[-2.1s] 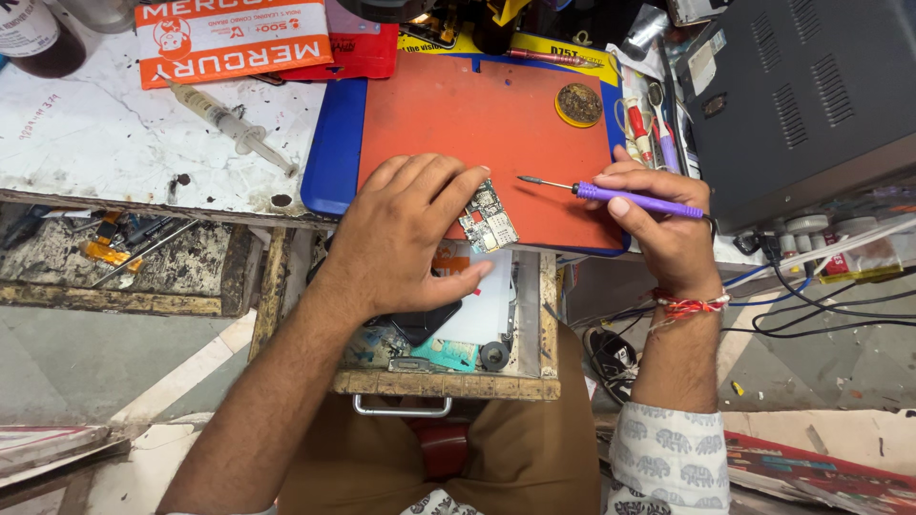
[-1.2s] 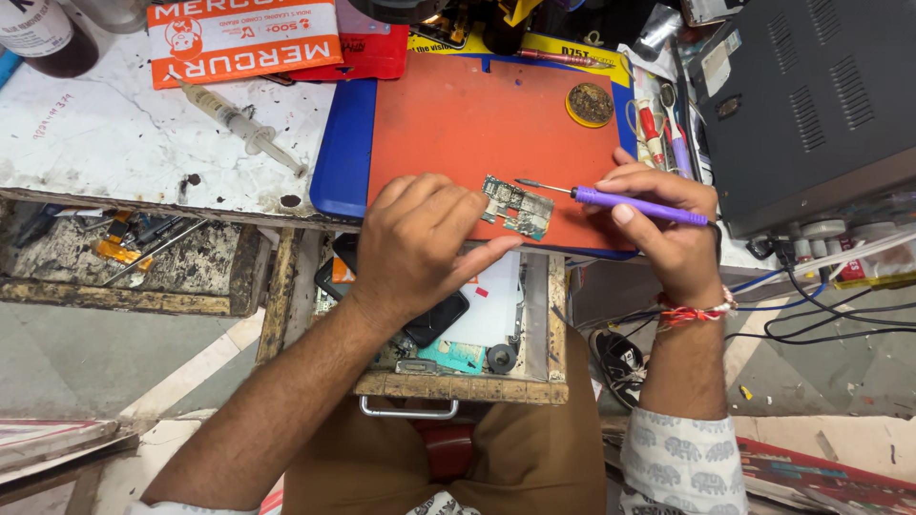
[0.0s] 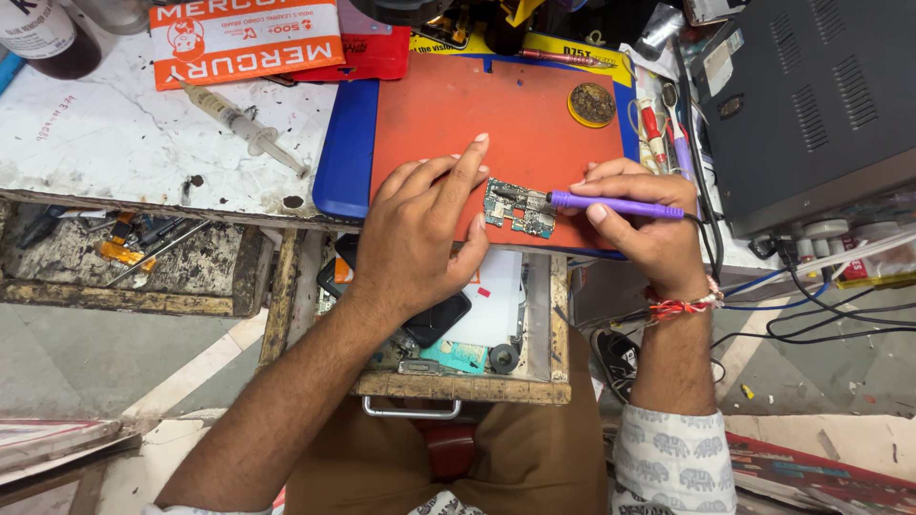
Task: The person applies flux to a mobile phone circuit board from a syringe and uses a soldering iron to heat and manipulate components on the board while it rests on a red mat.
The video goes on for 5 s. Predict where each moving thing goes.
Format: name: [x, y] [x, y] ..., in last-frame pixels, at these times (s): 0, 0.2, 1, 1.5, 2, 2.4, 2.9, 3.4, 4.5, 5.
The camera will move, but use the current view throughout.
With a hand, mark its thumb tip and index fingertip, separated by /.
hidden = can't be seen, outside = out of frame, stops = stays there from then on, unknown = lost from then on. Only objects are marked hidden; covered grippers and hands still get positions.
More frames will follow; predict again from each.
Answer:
left hand: [475, 219]/[478, 137] [470, 216]/[478, 138] [466, 210]/[479, 149] [466, 212]/[479, 149] [464, 213]/[478, 152] [464, 212]/[479, 151] [464, 216]/[478, 156] [483, 222]/[484, 139] [472, 218]/[491, 143] [471, 224]/[484, 152]

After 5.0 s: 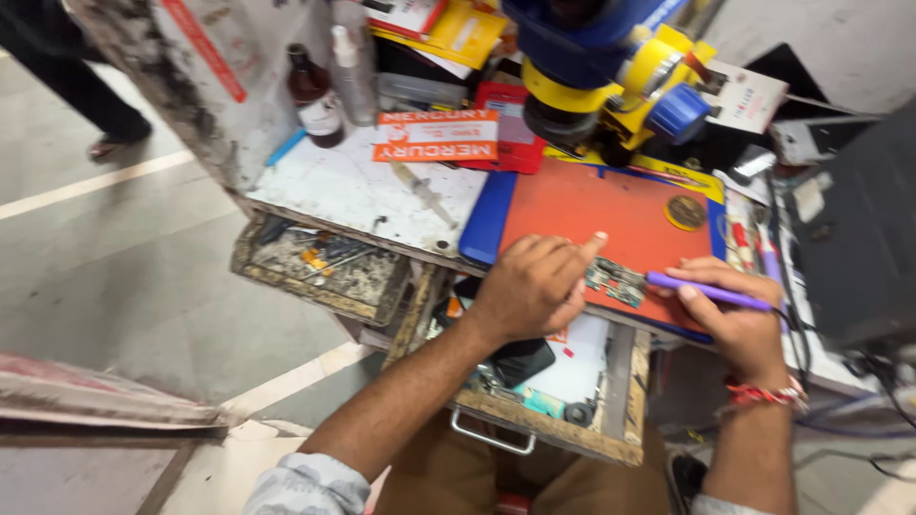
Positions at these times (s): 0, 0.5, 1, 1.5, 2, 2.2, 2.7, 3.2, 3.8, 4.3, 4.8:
clear flux syringe: [424, 193] [424, 193] [424, 193] [424, 193] [424, 193] [424, 193] [424, 193] [424, 193] [424, 193] [425, 184] [427, 174]
left hand: [577, 285]/[598, 234] [581, 268]/[596, 225] [616, 230]/[610, 229] [589, 292]/[599, 250] [590, 295]/[590, 257] [590, 295]/[590, 257] [591, 295]/[590, 255] [592, 295]/[589, 255] [591, 295]/[585, 255] [492, 189]/[464, 166] [423, 215]/[425, 201]
right hand: [682, 290]/[673, 277] [684, 288]/[677, 276] [686, 292]/[676, 280] [689, 296]/[679, 282] [685, 297]/[677, 283] [687, 298]/[678, 283] [686, 298]/[678, 284] [685, 298]/[676, 283] [684, 293]/[677, 279] [693, 295]/[682, 281] [704, 292]/[691, 279]

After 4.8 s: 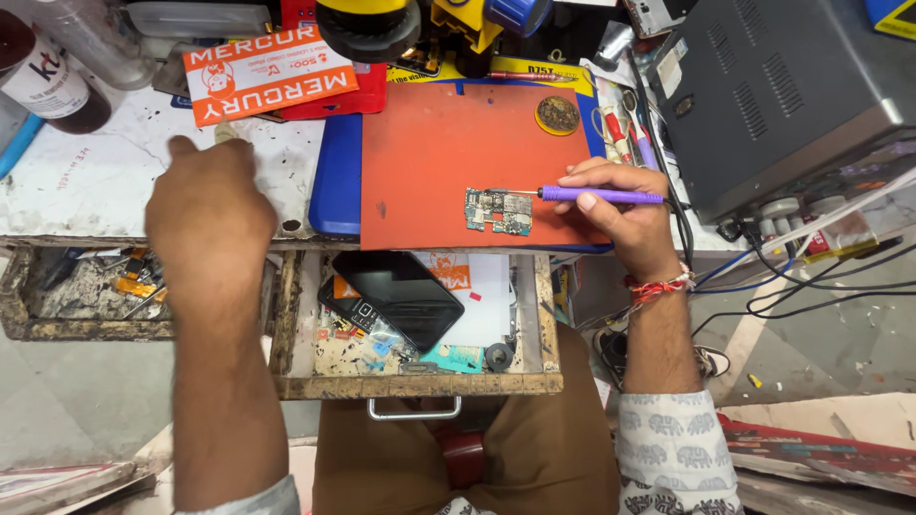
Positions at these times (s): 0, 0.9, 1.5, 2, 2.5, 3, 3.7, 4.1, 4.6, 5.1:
purple soldering iron: [581, 195] [590, 198] [585, 202] [574, 201] [570, 201] [569, 201] [565, 202] stops
clear flux syringe: [226, 133] [412, 185] [390, 205] [389, 209] [392, 210] [390, 212] [389, 214] [390, 214] [387, 213] [386, 204]
left hand: [243, 188]/[241, 168] [371, 170]/[388, 188] [332, 174]/[362, 211] [329, 177]/[357, 214] [332, 177]/[355, 217] [331, 179]/[355, 219] [333, 179]/[355, 221] [334, 182]/[357, 220] [331, 183]/[356, 219] [330, 182]/[355, 212]
right hand: [580, 199]/[566, 187] [595, 202]/[576, 191] [585, 207]/[569, 196] [570, 206]/[557, 197] [564, 203]/[553, 198] [565, 207]/[553, 196] [560, 205]/[548, 197] stops

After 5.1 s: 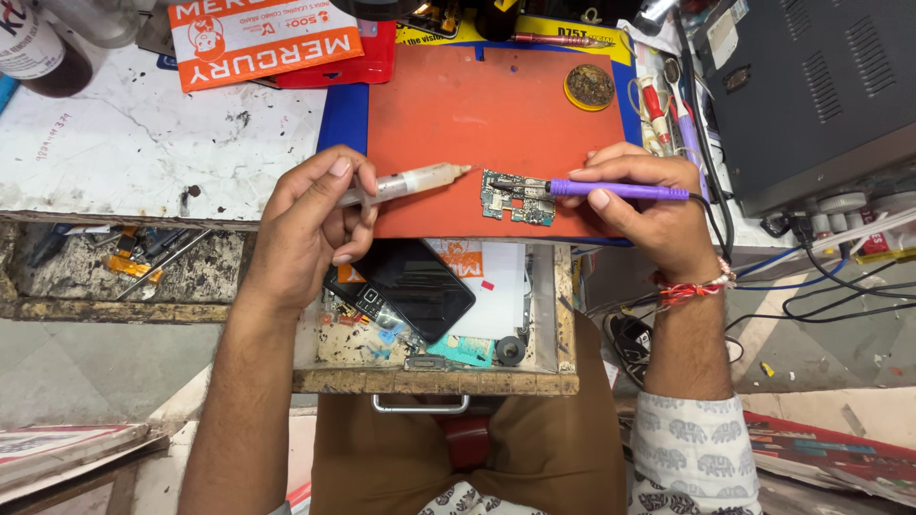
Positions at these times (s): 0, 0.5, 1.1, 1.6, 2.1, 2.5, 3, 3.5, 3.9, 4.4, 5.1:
clear flux syringe: [401, 185] [394, 171] [398, 191] [391, 199] [394, 204] [391, 201] [390, 202] [391, 201] [391, 200] [386, 195] [381, 183]
left hand: [338, 158]/[366, 194] [346, 175]/[370, 178] [348, 185]/[364, 188] [366, 193]/[373, 196] [390, 215]/[374, 204] [386, 206]/[367, 193] [388, 205]/[368, 196] [388, 204]/[368, 196] [386, 204]/[367, 196] [380, 199]/[360, 191] [372, 185]/[359, 176]

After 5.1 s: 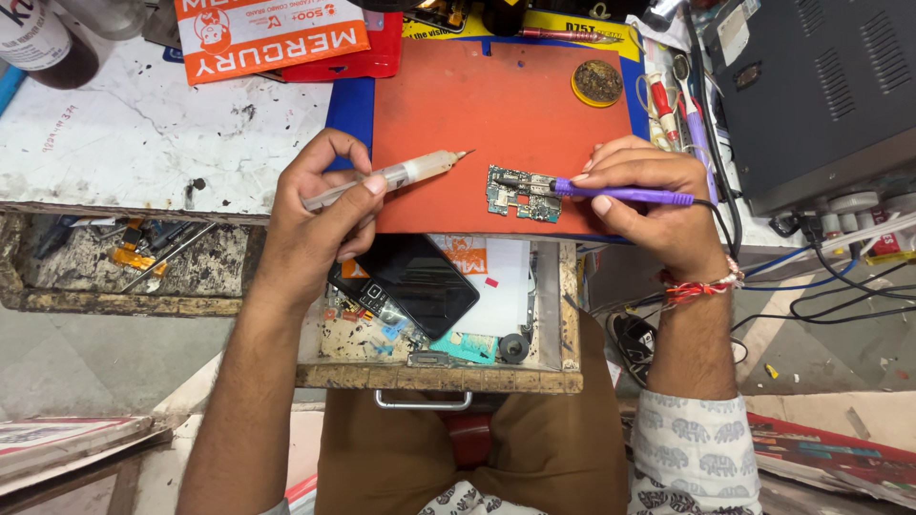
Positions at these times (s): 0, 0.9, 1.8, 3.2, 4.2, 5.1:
clear flux syringe: [388, 179] [364, 160] [402, 200] [306, 98] [284, 110] [284, 110]
left hand: [379, 181]/[366, 171] [341, 178]/[336, 156] [377, 207]/[378, 190] [350, 152]/[327, 107] [492, 222]/[483, 139] [495, 224]/[475, 167]
right hand: [597, 204]/[584, 183] [599, 192]/[587, 173] [596, 197]/[582, 175] [602, 190]/[586, 172] [600, 186]/[582, 172] [595, 195]/[581, 177]

